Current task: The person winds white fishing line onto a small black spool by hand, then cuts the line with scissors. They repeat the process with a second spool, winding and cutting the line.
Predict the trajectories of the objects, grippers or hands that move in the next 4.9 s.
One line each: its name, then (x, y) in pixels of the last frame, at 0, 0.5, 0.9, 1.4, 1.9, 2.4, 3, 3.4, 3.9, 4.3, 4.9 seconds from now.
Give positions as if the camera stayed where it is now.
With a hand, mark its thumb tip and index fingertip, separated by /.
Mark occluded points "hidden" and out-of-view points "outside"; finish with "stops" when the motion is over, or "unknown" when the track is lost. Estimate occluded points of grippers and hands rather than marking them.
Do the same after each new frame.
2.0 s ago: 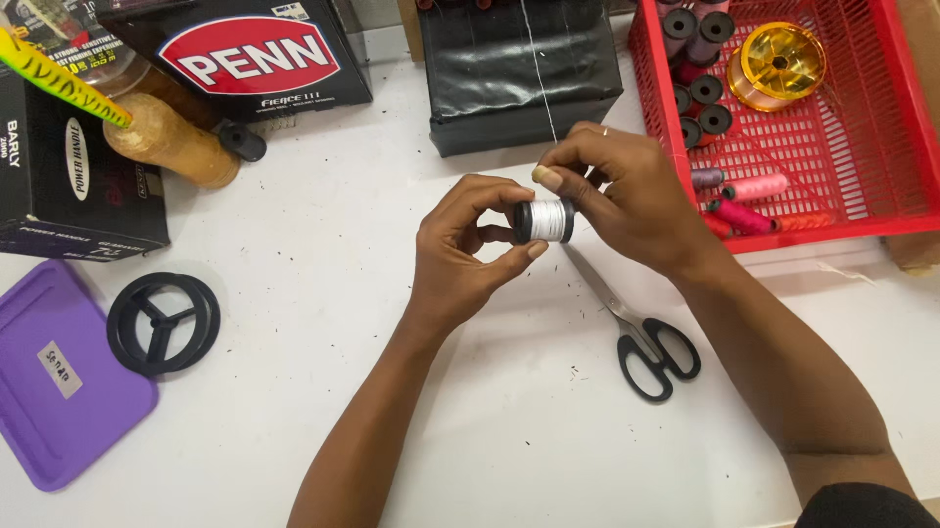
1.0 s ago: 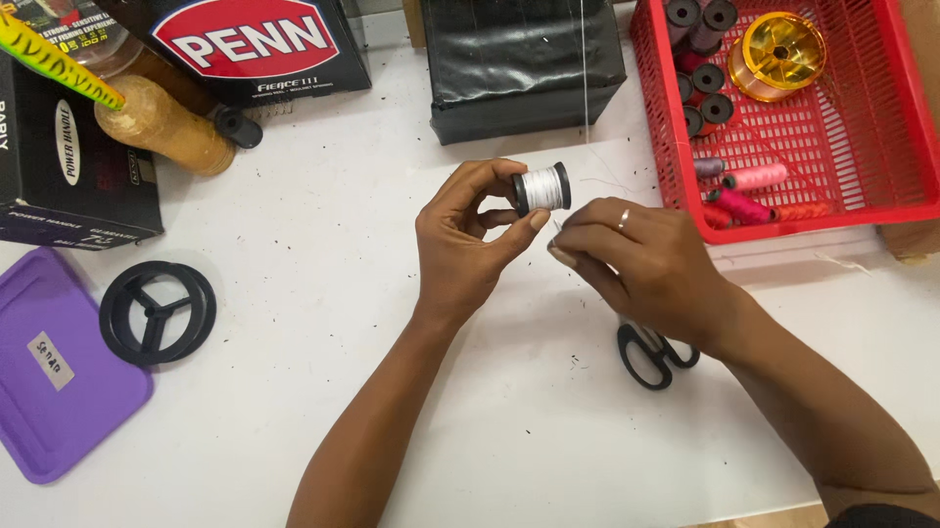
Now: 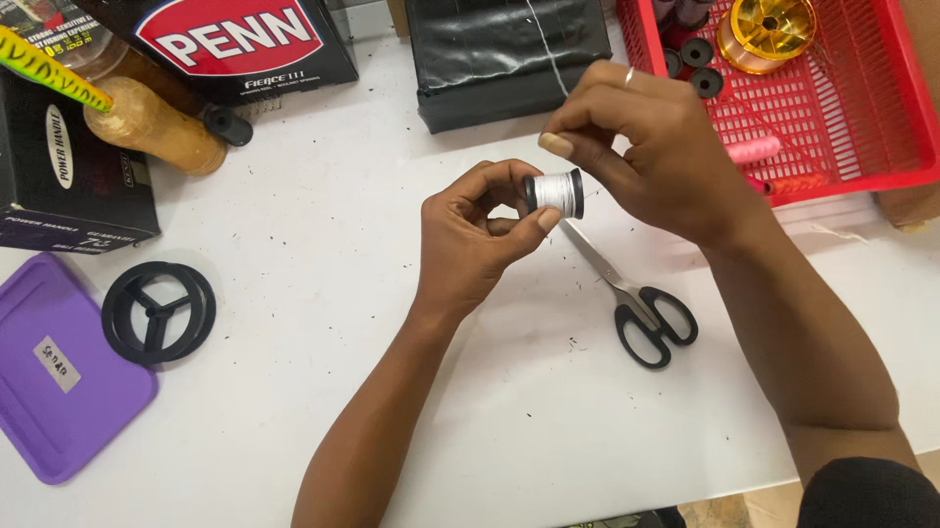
small black spool wound with white line: (554, 195) (544, 181) (534, 184) (555, 201) (542, 186) (528, 179) (533, 182) (547, 198) (552, 200) (547, 193) (551, 203)
white fishing line: (558, 76) (590, 100) (566, 86) (583, 48) (595, 97) (571, 115) (582, 113) (574, 83) (582, 77) (563, 117) (575, 97)
left hand: (556, 212)/(540, 186) (550, 201)/(532, 180) (534, 201)/(523, 180) (556, 216)/(543, 195) (543, 197)/(529, 183) (524, 186)/(515, 177) (528, 186)/(516, 180) (545, 202)/(535, 193) (551, 207)/(536, 197) (541, 197)/(534, 188) (539, 194)/(524, 211)
right hand: (545, 134)/(553, 142) (557, 186)/(571, 184) (546, 168)/(546, 170) (550, 121)/(562, 131) (565, 195)/(583, 187) (553, 233)/(566, 230) (558, 229)/(570, 225) (550, 168)/(555, 172) (553, 153)/(567, 155) (557, 227)/(568, 223) (555, 172)/(557, 169)

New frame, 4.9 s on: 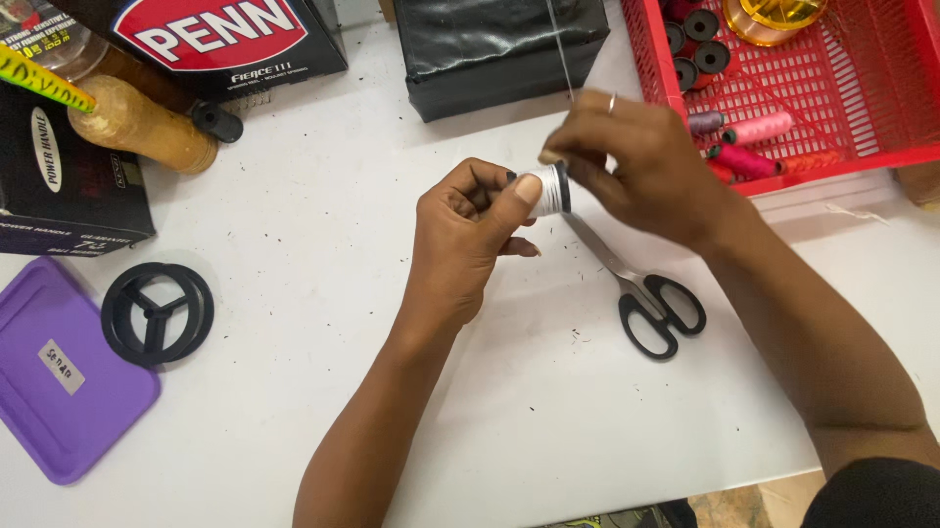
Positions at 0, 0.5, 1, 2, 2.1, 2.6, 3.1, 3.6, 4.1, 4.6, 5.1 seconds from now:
small black spool wound with white line: (543, 191) (556, 203) (548, 197) (522, 182) (524, 177) (547, 186) (561, 195) (533, 163) (564, 185) (565, 187) (534, 165)
white fishing line: (567, 76) (572, 66) (580, 84) (546, 92) (559, 89) (553, 79) (575, 62) (608, 86) (593, 47) (639, 20) (566, 81)
left hand: (531, 182)/(516, 201) (543, 186)/(520, 218) (534, 177)/(518, 208) (504, 156)/(506, 192) (504, 156)/(506, 192) (534, 176)/(519, 195) (564, 221)/(546, 165) (534, 177)/(519, 151) (566, 210)/(544, 161) (568, 209)/(547, 164) (537, 187)/(517, 148)
right hand: (549, 158)/(550, 155) (544, 145)/(560, 149) (554, 185)/(571, 179) (547, 187)/(558, 198) (552, 220)/(557, 229) (550, 141)/(561, 156) (561, 126)/(564, 143) (573, 198)/(581, 195) (561, 133)/(569, 140) (605, 110)/(615, 111) (556, 175)/(556, 170)

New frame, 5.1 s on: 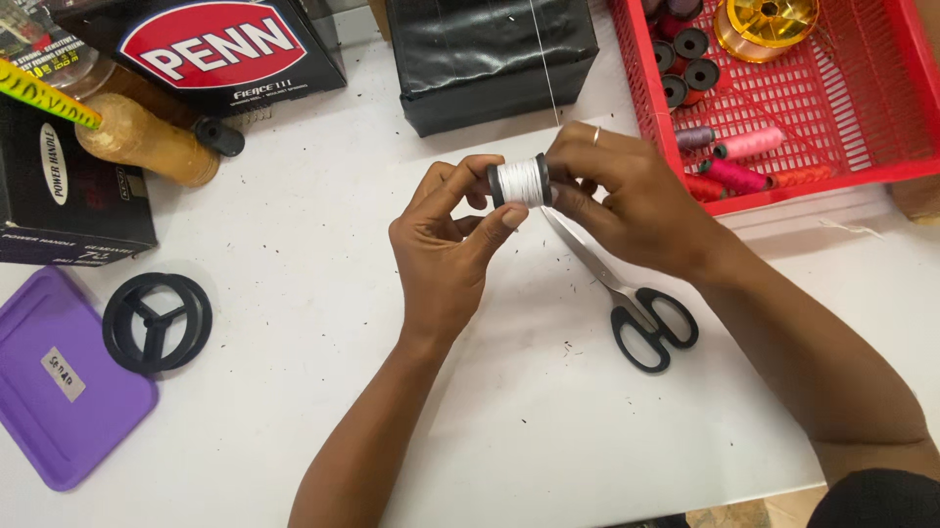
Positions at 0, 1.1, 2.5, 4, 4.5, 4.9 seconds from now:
small black spool wound with white line: (520, 182) (519, 181) (553, 193) (543, 193) (556, 196) (533, 180)
white fishing line: (552, 100) (550, 104) (561, 110) (571, 96) (583, 54) (566, 88)
left hand: (522, 203)/(504, 165) (528, 209)/(495, 159) (545, 213)/(526, 165) (532, 211)/(515, 172) (536, 206)/(534, 177) (522, 198)/(507, 161)
right hand: (544, 191)/(544, 186) (544, 231)/(551, 230) (558, 245)/(576, 237) (565, 191)/(566, 185) (563, 139)/(579, 145) (575, 218)/(575, 214)

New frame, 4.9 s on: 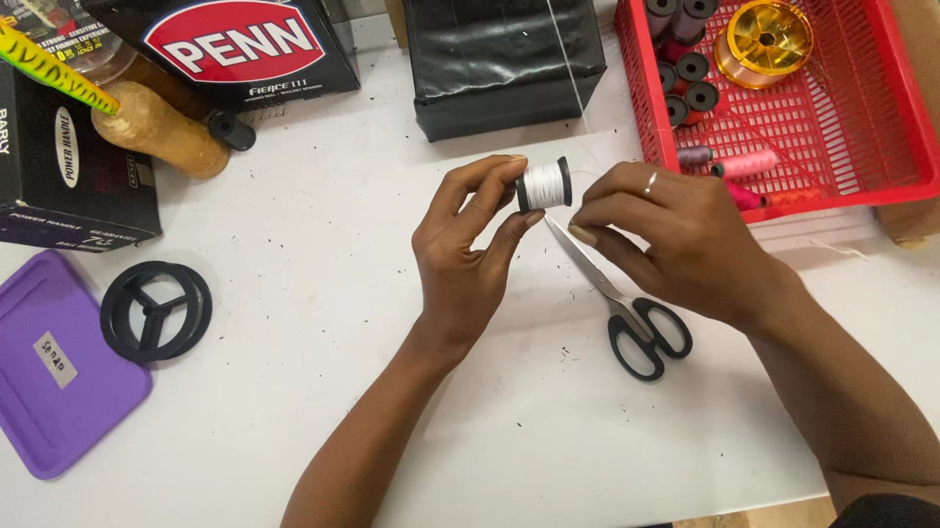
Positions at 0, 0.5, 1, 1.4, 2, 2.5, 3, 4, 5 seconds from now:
small black spool wound with white line: (543, 185) (572, 214) (560, 204) (542, 193) (557, 216) (558, 219) (564, 209) (526, 173) (547, 194)
white fishing line: (579, 100) (580, 88) (598, 108) (571, 113) (575, 112) (569, 106) (569, 118) (567, 122) (591, 93)
left hand: (531, 202)/(520, 165) (562, 238)/(560, 189) (550, 214)/(550, 202) (520, 190)/(530, 228) (537, 199)/(527, 252) (536, 195)/(531, 249) (535, 210)/(535, 167) (514, 192)/(503, 159) (533, 204)/(536, 186)
right hand: (581, 224)/(581, 220) (571, 165)/(577, 165) (580, 220)/(593, 211) (555, 222)/(568, 214) (570, 204)/(565, 200) (563, 177)/(576, 176) (567, 163)/(573, 177) (554, 224)/(564, 230) (566, 158)/(583, 162)

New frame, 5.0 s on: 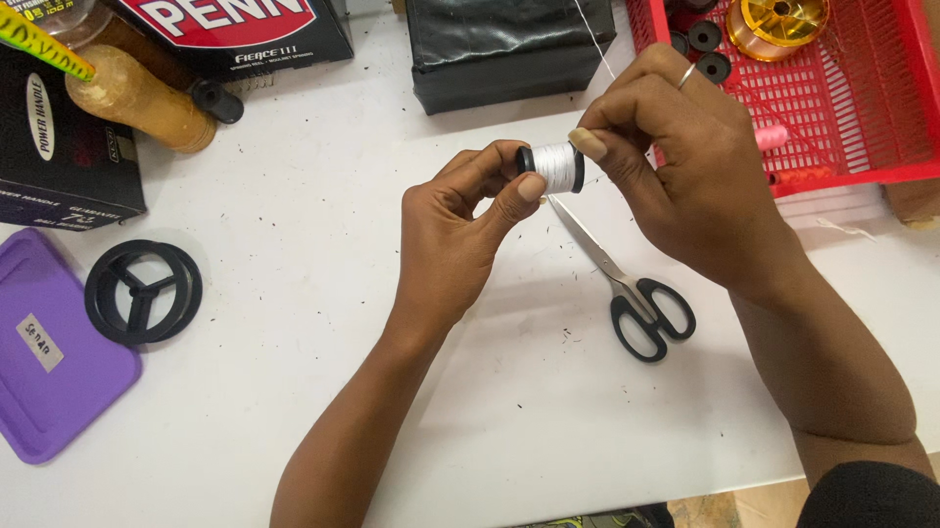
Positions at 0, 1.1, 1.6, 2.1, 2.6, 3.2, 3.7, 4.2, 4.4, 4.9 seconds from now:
small black spool wound with white line: (552, 167) (563, 162) (545, 150) (565, 173) (580, 185) (572, 179) (560, 164) (550, 154) (564, 176) (548, 152)
white fishing line: (602, 56) (622, 80) (567, 85) (568, 64) (594, 33) (597, 17) (602, 68) (554, 70) (610, 66) (586, 65)
left hand: (537, 177)/(540, 160) (549, 190)/(539, 137) (531, 178)/(514, 123) (550, 196)/(541, 137) (560, 205)/(557, 151) (560, 201)/(553, 146) (549, 192)/(534, 137) (539, 185)/(520, 128) (568, 208)/(552, 149) (533, 174)/(519, 134)
right hand: (574, 129)/(592, 133) (587, 204)/(601, 196) (545, 212)/(552, 203) (573, 153)/(560, 146) (565, 113)/(586, 117) (552, 132)/(561, 132) (559, 209)/(573, 200) (546, 222)/(554, 220) (573, 182)/(584, 177) (556, 219)/(574, 221)

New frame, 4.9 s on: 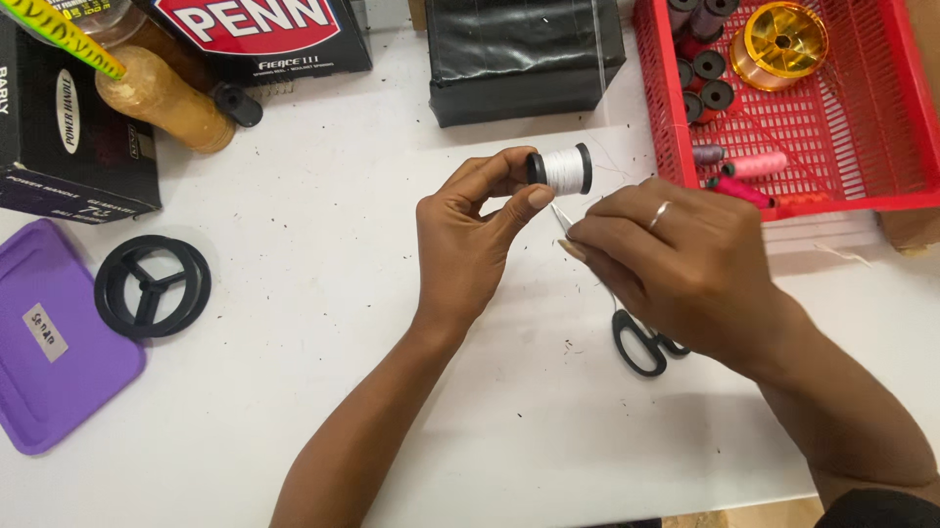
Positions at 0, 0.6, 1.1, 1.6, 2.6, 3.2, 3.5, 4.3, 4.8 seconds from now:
small black spool wound with white line: (561, 170) (559, 172) (577, 190) (576, 197) (593, 216) (579, 194) (584, 187) (585, 215) (551, 183)
white fishing line: (602, 91) (590, 103) (585, 85) (601, 72) (633, 54) (620, 93) (620, 97) (607, 108) (563, 97)
left hand: (546, 190)/(534, 152) (536, 180)/(535, 159) (557, 181)/(557, 182) (564, 177)/(563, 185) (573, 239)/(577, 183) (548, 207)/(556, 184) (545, 199)/(568, 191) (581, 232)/(572, 182) (545, 211)/(528, 163)
right hand: (567, 233)/(585, 236) (556, 237)/(566, 236) (567, 174)/(561, 177) (564, 154)/(575, 152) (590, 156)/(600, 161) (593, 243)/(612, 240) (593, 217)/(600, 214) (615, 229)/(612, 227) (564, 194)/(566, 194)

